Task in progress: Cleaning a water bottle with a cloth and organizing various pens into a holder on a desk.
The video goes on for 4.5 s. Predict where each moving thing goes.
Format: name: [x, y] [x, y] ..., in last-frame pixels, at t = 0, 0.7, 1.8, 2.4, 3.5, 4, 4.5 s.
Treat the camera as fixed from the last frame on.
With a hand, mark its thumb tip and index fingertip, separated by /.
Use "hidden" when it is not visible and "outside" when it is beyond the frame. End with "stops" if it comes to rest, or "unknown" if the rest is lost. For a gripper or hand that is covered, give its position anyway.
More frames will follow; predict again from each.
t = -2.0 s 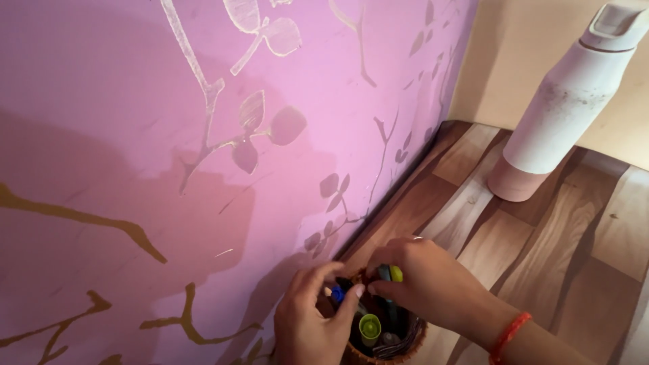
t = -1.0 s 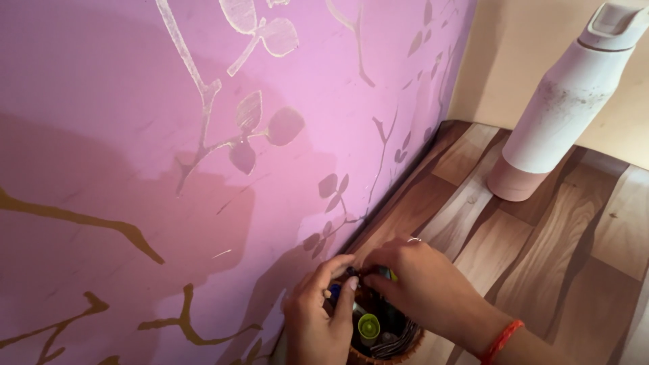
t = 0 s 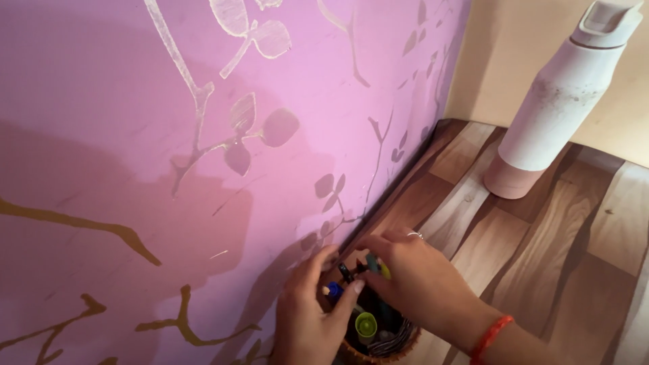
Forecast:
blue-capped white marker: [336, 291] [347, 287] [344, 285] [344, 284] [344, 286] [344, 287] [344, 343]
teal-capped pen: [373, 266] hidden [369, 280] stops
black pencil: [329, 296] [332, 296] [329, 300] [335, 288] [335, 285] [334, 286] [333, 350]
left hand: [357, 285]/[336, 242] [342, 308]/[321, 262] [361, 284]/[347, 253] [363, 285]/[347, 238] [359, 292]/[346, 249] [357, 301]/[337, 253] [343, 340]/[345, 315]
right hand: [372, 278]/[361, 247] [346, 296]/[333, 276] [380, 271]/[377, 255] [385, 272]/[379, 249] [391, 275]/[395, 268] [387, 270]/[382, 247] [377, 310]/[359, 290]

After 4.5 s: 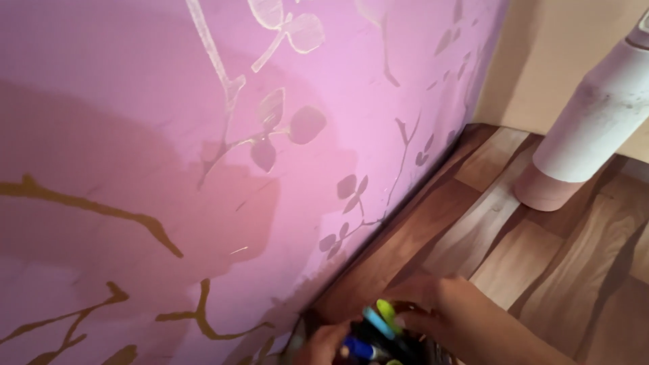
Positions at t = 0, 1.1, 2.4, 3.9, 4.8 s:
orange woven pen holder: [406, 350] outside stops
blue-capped white marker: [359, 349] [362, 349] [362, 347] [351, 353] [345, 348]
teal-capped pen: [379, 323] [384, 313] hidden [382, 306] hidden
black pencil: [347, 355] [358, 356] [360, 353] [352, 361] [354, 359]
black pen: [367, 333] [367, 333] [369, 323] [382, 316] [382, 316]
left hand: [358, 345]/[361, 320] [379, 362]/[367, 315] [380, 362]/[367, 311] [376, 354]/[341, 287] [371, 359]/[339, 287]
right hand: [399, 319]/[381, 297] [391, 318]/[374, 304] [376, 327]/[363, 313] [384, 321]/[374, 306] [373, 358]/[344, 343]

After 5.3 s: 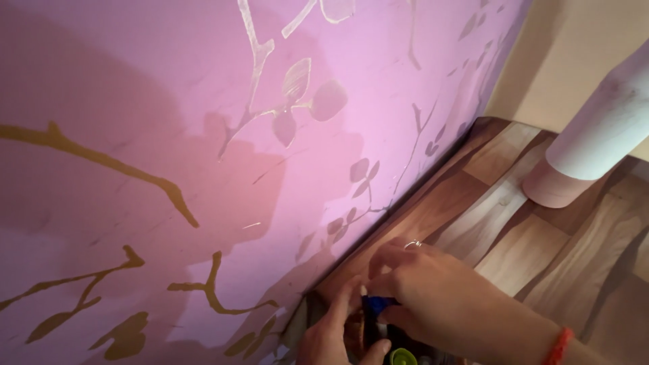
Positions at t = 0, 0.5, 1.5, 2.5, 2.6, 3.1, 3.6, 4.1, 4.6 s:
black pencil: [367, 314] [369, 307] [374, 296] [361, 316] stops
left hand: [382, 347]/[358, 272] [380, 346]/[357, 273] [377, 330]/[366, 284] [379, 331]/[372, 287] [377, 328]/[375, 284] stops
right hand: [387, 314]/[375, 302] [396, 322]/[369, 277] [413, 300]/[412, 274] [453, 340]/[439, 331] [451, 357]/[439, 348] [435, 350]/[448, 352] [437, 351]/[426, 331] [417, 357]/[411, 348] [416, 361]/[406, 359]

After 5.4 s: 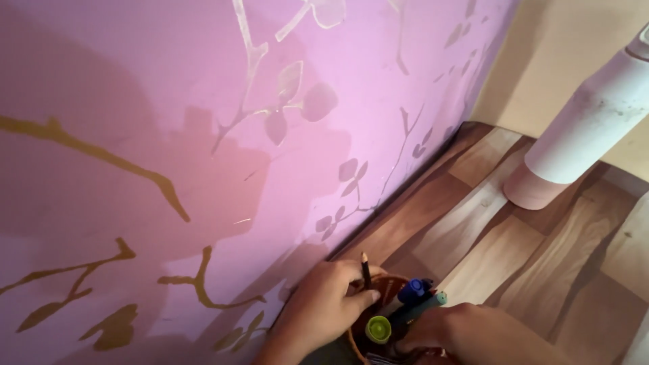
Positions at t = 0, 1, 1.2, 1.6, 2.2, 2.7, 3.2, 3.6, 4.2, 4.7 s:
orange woven pen holder: [390, 319] [390, 319] [390, 319] [390, 319] [390, 319] [390, 319] [390, 319] [390, 319] [390, 319] [418, 328]
blue-capped white marker: [408, 295] [421, 313] [415, 318] [422, 332] [422, 332] [422, 332] [408, 311] [395, 290] [406, 280] [481, 208]
teal-capped pen: [428, 304] [450, 313] [447, 322] [442, 329] [434, 312] [415, 307] stops
black pencil: [366, 274] [350, 296] [351, 295] [345, 300] [414, 264] stops
left hand: [379, 291]/[381, 266] [365, 308]/[358, 282] [365, 308]/[357, 281] [361, 311]/[354, 278] [398, 281]/[399, 264] [385, 288]/[386, 267] [374, 288]/[377, 269] [384, 294]/[379, 261] [406, 294]/[383, 275] [381, 290]/[370, 279]
right hand: [431, 360]/[411, 352] [409, 356]/[420, 353] [393, 359]/[393, 342] [438, 303]/[432, 287] [436, 300]/[433, 283] [448, 307]/[445, 276] [418, 325]/[405, 310] [408, 287]/[388, 270] [424, 290]/[421, 271] [460, 280]/[456, 287]

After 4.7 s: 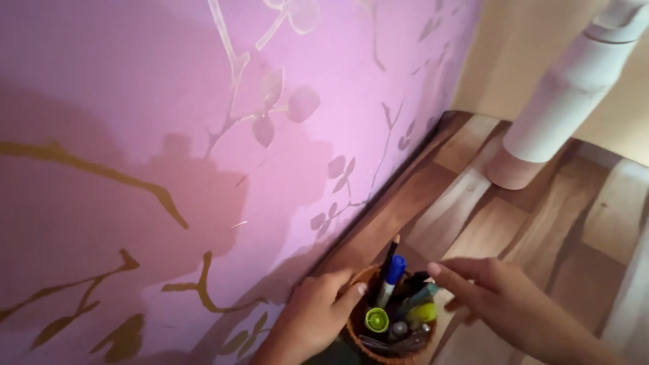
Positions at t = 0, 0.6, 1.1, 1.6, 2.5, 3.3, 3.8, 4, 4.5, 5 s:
orange woven pen holder: [391, 316] [430, 220] stops
blue-capped white marker: [392, 277] [392, 277] [392, 277] [436, 188] [412, 176] [397, 177] [430, 183] [445, 186] [491, 194] [491, 194]
teal-capped pen: [420, 297] [420, 297] [420, 297] [454, 199] [429, 184] [423, 186] [474, 187] stops
yellow highlighter: [423, 312] [423, 312] [423, 312] [423, 312] [423, 312] [451, 179] [484, 192] stops
black pencil: [390, 255] [390, 255] [390, 255] [447, 169] [414, 161] [410, 170] [444, 172] [459, 174] [504, 178] [504, 178]
black pen: [413, 284] hidden hidden hidden [438, 175] [415, 181] [448, 183] [463, 185] [505, 188] [505, 188]
left hand: [362, 286]/[352, 276] [401, 191]/[393, 201] [439, 189]/[443, 159] [444, 196]/[442, 172] [416, 193]/[413, 148] [413, 185]/[406, 164] [482, 173]/[468, 130] [559, 197]/[549, 154] outside outside
right hand: [435, 269]/[433, 277] [474, 181]/[455, 204] [470, 196]/[477, 197] [446, 206]/[455, 195] [439, 179]/[426, 155] [435, 184]/[428, 167] [521, 206]/[508, 168] [598, 243]/[569, 202] outside outside

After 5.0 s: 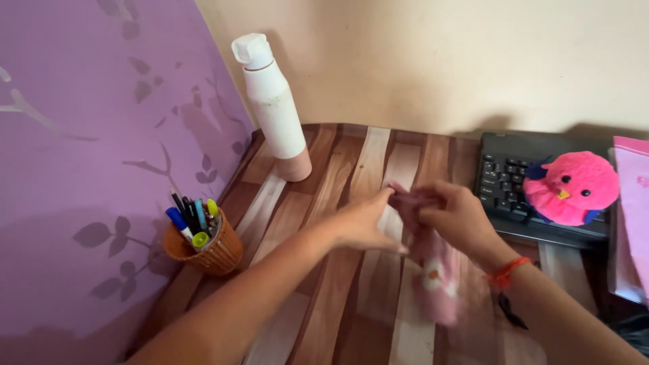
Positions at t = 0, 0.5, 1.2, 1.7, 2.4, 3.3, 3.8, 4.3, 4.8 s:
pink cloth: [431, 253] [383, 201] [348, 137] [427, 151] [403, 209] [407, 235] [406, 243] [412, 242] [412, 196]
left hand: [399, 249]/[399, 197] [348, 199]/[357, 172] [335, 179]/[324, 149] [343, 201]/[336, 188] [378, 233]/[363, 210] [386, 235]/[360, 217] [385, 235]/[357, 216] [373, 236]/[353, 213] [366, 204]/[360, 188]
right hand: [423, 213]/[415, 193] [392, 183]/[393, 164] [345, 166]/[343, 147] [438, 166]/[446, 152] [420, 235]/[419, 213] [434, 262]/[420, 236] [435, 260]/[419, 241] [442, 242]/[432, 229] [425, 208]/[430, 191]

